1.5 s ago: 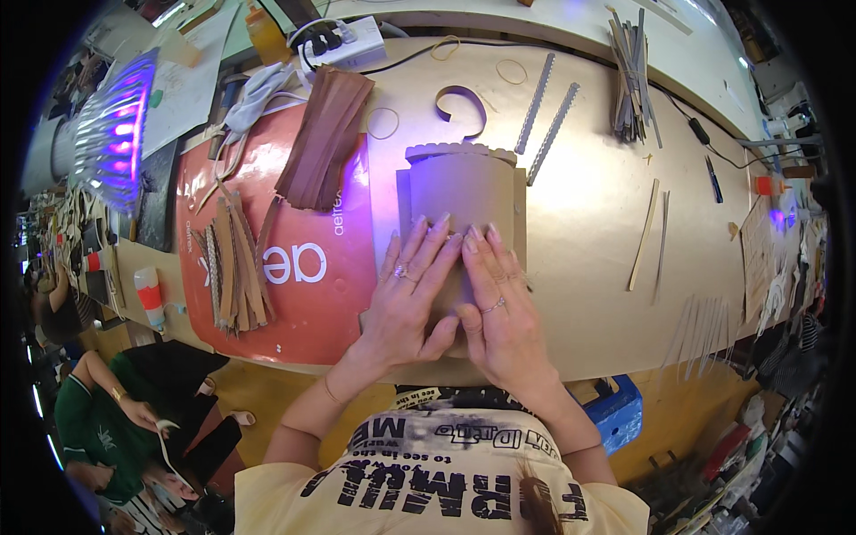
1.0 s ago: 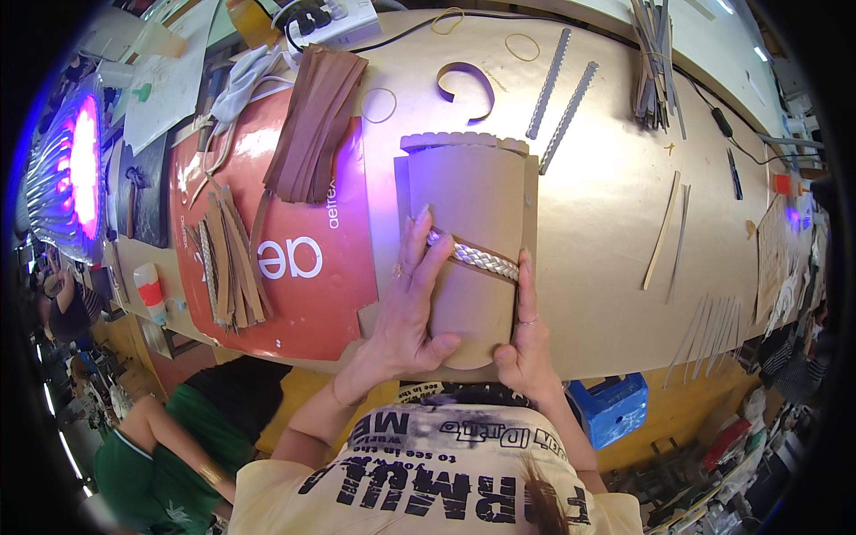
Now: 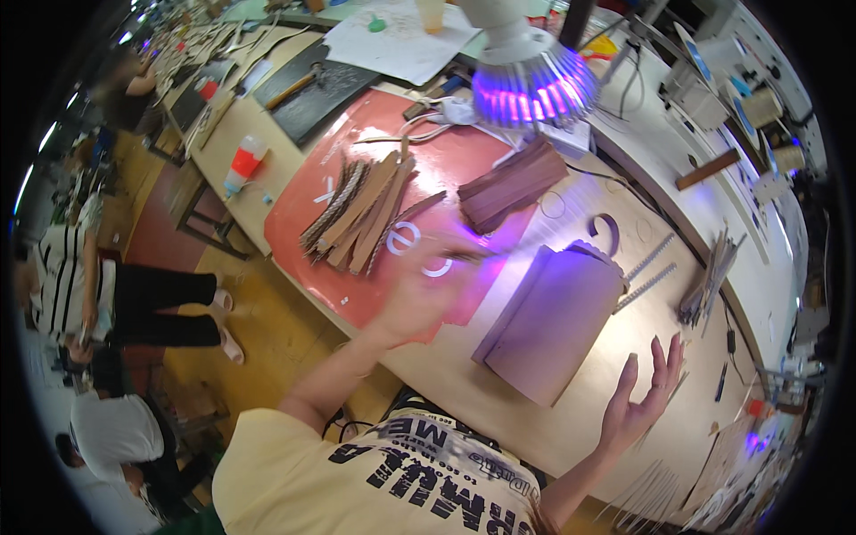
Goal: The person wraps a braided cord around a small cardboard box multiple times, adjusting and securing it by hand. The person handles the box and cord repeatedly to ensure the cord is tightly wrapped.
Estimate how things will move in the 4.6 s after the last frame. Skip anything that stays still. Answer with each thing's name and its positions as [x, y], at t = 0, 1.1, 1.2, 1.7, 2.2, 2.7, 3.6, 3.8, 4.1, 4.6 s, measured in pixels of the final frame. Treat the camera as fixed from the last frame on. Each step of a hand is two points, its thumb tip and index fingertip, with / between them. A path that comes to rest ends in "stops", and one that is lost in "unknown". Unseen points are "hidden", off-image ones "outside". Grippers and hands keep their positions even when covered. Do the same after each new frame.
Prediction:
brown strap with silver braid on top: [468, 254] [406, 233] stops
plain brown leather strip: hidden hidden hidden hidden hidden [534, 173] [522, 178] [439, 181] [448, 287] [575, 343]
left hand: [467, 272]/[474, 251] [415, 275]/[426, 266] [472, 240]/[473, 226] [556, 171]/[556, 160] [535, 166]/[542, 161] [545, 159]/[552, 151] [502, 178]/[512, 169] [404, 181]/[408, 171] [437, 271]/[447, 258] [552, 314]/[556, 289]
right hand: [635, 359]/[654, 340] [616, 308]/[630, 287] [615, 270]/[626, 249] [652, 284]/[658, 273] [613, 242]/[615, 232] [556, 164]/[554, 165] [563, 167]/[561, 173] [563, 167]/[562, 170] [561, 184]/[581, 152] [591, 383]/[585, 371]

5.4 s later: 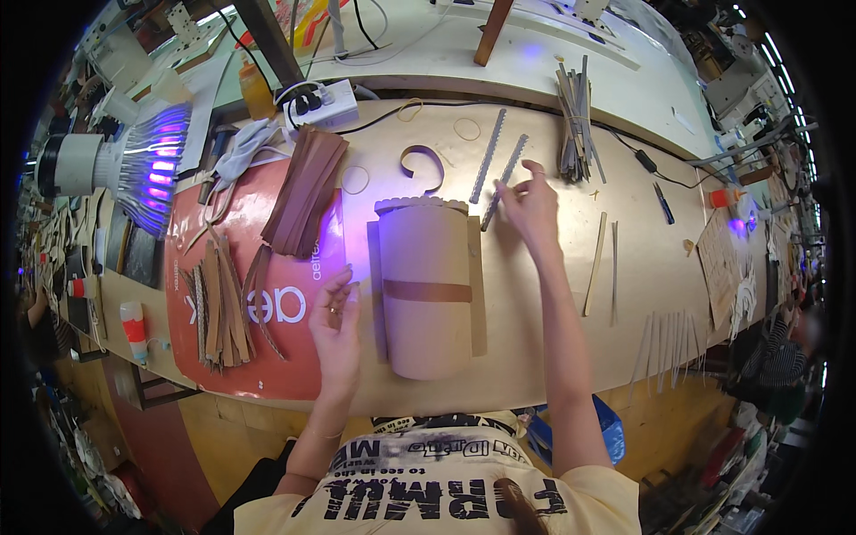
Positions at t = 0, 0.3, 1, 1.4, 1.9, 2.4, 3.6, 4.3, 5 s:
plain brown leather strip: [428, 292] [428, 292] [428, 292] [428, 292] [428, 292] [413, 288] [377, 297] [373, 299] [395, 292]
silver braided cord: [504, 181] [515, 184] [405, 186] [375, 192] [379, 189] [447, 279] [408, 289] [405, 289] [420, 287]
left hand: [354, 291]/[350, 273] [337, 287]/[335, 269] [343, 185]/[349, 166] [308, 193]/[316, 183] [325, 233]/[333, 208] [408, 296]/[400, 279] [381, 297]/[374, 265] [381, 302]/[361, 265] [378, 281]/[377, 268]
right hand: [502, 187]/[527, 168] [511, 193]/[533, 162] [440, 222]/[412, 197] [386, 218]/[368, 195] [370, 209]/[375, 200] [448, 285]/[457, 288] [407, 291]/[413, 289] [405, 289]/[413, 288] [413, 289]/[424, 282]

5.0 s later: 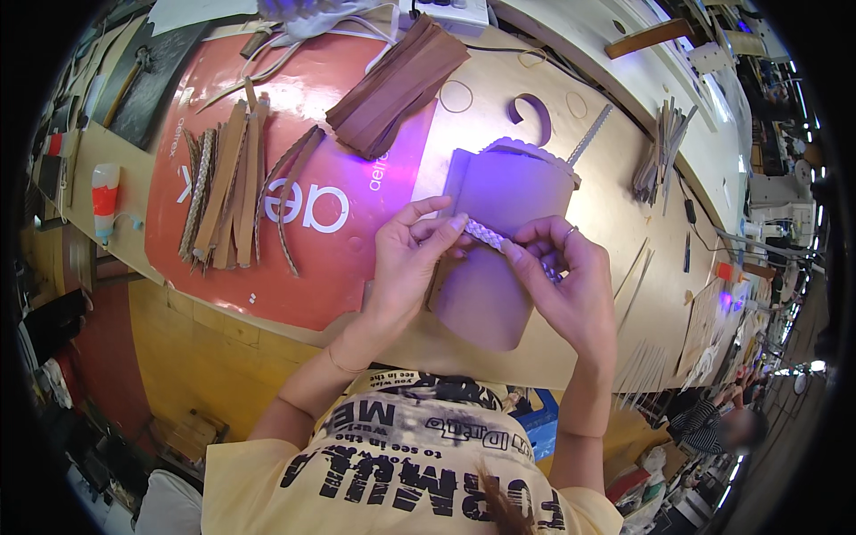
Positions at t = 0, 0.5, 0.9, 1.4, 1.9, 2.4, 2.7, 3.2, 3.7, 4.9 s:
plain brown leather strip: [490, 243] [485, 238] [482, 238] [495, 244] [520, 245] [533, 251] [532, 252] [547, 261] [540, 262] [526, 261]
silver braided cord: [506, 245] [503, 239] [501, 239] [504, 244] [516, 255] [513, 261] [507, 262] [507, 266] [494, 264] [479, 258]
left hand: [457, 220]/[450, 202] [466, 220]/[455, 214] [458, 244]/[460, 219] [477, 260]/[481, 228] [471, 259]/[479, 230] [464, 258]/[474, 229] [458, 258]/[469, 229] [450, 256]/[458, 224] [443, 256]/[447, 219] [424, 252]/[427, 216]
right hand: [511, 247]/[520, 243] [511, 243]/[522, 228] [513, 241]/[526, 223] [515, 246]/[528, 220] [545, 271]/[564, 249] [545, 275]/[556, 280] [533, 276]/[547, 285] [548, 280]/[541, 291] [532, 277]/[520, 285] [518, 277]/[514, 283]

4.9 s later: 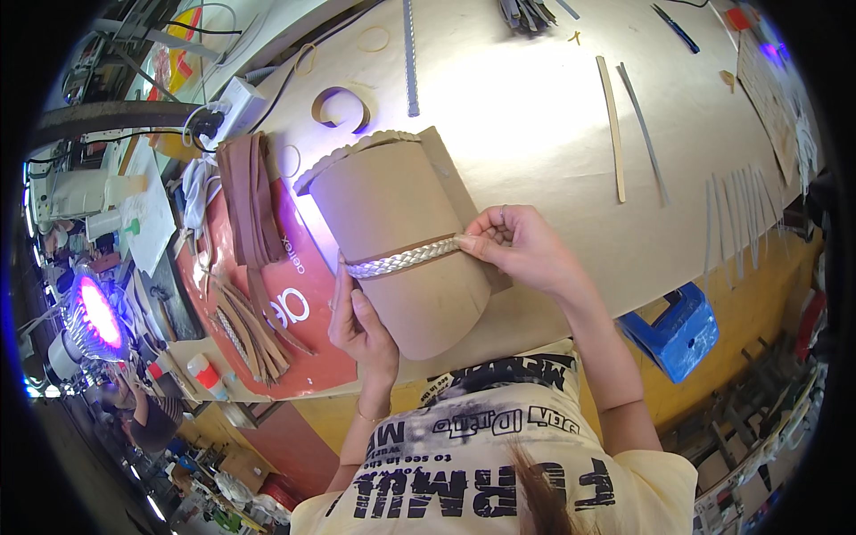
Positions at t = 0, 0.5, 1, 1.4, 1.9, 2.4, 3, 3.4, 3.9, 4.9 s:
plain brown leather strip: [404, 250] [398, 244] [423, 248] [407, 318] [378, 346] [357, 338] [365, 321] [383, 255] [367, 272] [370, 261]
silver braided cord: [407, 258] [400, 253] [426, 253] [415, 319] [387, 343] [368, 329] [366, 312] [391, 258] [370, 278] [372, 265]
left hand: [355, 292]/[342, 262] [348, 292]/[327, 260] [427, 261]/[415, 236] [410, 326]/[390, 317] [406, 350]/[386, 325] [375, 332]/[373, 318] [362, 305]/[373, 278] [382, 277]/[378, 232] [436, 335]/[410, 305] [468, 334]/[423, 282]
right hand: [459, 243]/[470, 246] [454, 240]/[474, 235] [478, 226]/[460, 234] [444, 323]/[432, 284] [399, 352]/[399, 327] [378, 332]/[374, 311] [378, 262]/[371, 277] [400, 227]/[412, 222] [445, 251]/[459, 264] [431, 260]/[457, 266]

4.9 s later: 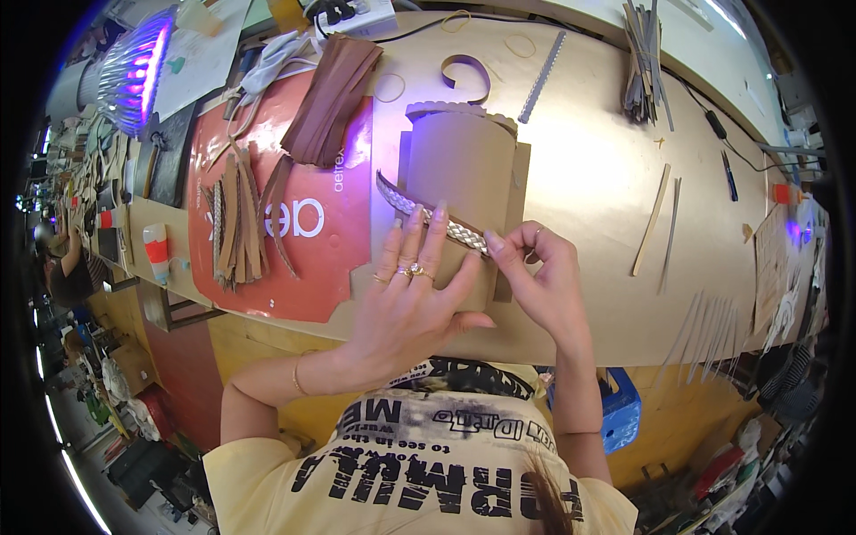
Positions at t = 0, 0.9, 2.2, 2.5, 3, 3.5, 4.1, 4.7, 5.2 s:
plain brown leather strip: [431, 211] [427, 207] [436, 224] [438, 218] [463, 213] [458, 215] [455, 217] [457, 244] [433, 274]
silver braided cord: [431, 217] [429, 207] [437, 220] [439, 214] [464, 219] [457, 221] [455, 224] [455, 252] [436, 278]
left hand: [483, 319]/[469, 254] [494, 314]/[485, 251] [456, 277]/[451, 238] [455, 276]/[453, 235] [438, 265]/[420, 196] [457, 280]/[435, 188] [456, 279]/[434, 189] [439, 288]/[417, 203] [438, 349]/[423, 274]
right hand: [490, 239]/[502, 256] [502, 232]/[501, 256] [493, 240]/[500, 228] [495, 240]/[502, 230] [537, 239]/[534, 243] [486, 252]/[511, 248] [495, 244]/[509, 255] [479, 284]/[506, 271] [472, 292]/[487, 271]

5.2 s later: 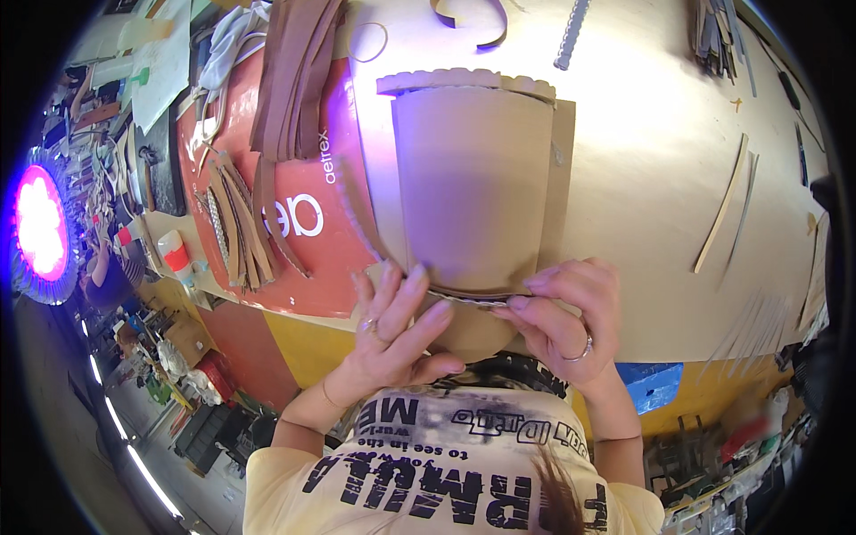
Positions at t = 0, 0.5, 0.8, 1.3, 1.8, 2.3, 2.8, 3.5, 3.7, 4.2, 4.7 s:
plain brown leather strip: [448, 294] [462, 280] [466, 276] [474, 247] [445, 250] [444, 226] [445, 244] [207, 208] [213, 193] [226, 202] [246, 264]
silver braided cord: [452, 300] [466, 289] [468, 285] [476, 256] [447, 259] [448, 232] [442, 238] [200, 199] [207, 182] [221, 191] [247, 261]
left hand: [458, 372]/[435, 298] [465, 372]/[451, 280] [469, 380]/[449, 275] [505, 360]/[459, 248] [450, 361]/[419, 209] [421, 279]/[414, 172] [410, 259]/[412, 226] [221, 238]/[166, 205] [222, 226]/[167, 191] [238, 221]/[206, 187] [264, 278]/[238, 232]
right hand: [497, 313]/[512, 300] [499, 305]/[515, 284] [497, 304]/[507, 273] [525, 339]/[597, 282] [448, 343]/[496, 240] [445, 326]/[519, 234] [512, 297]/[525, 283] [290, 160]/[203, 167] [293, 131]/[216, 124] [266, 175]/[218, 173] [301, 253]/[231, 267]

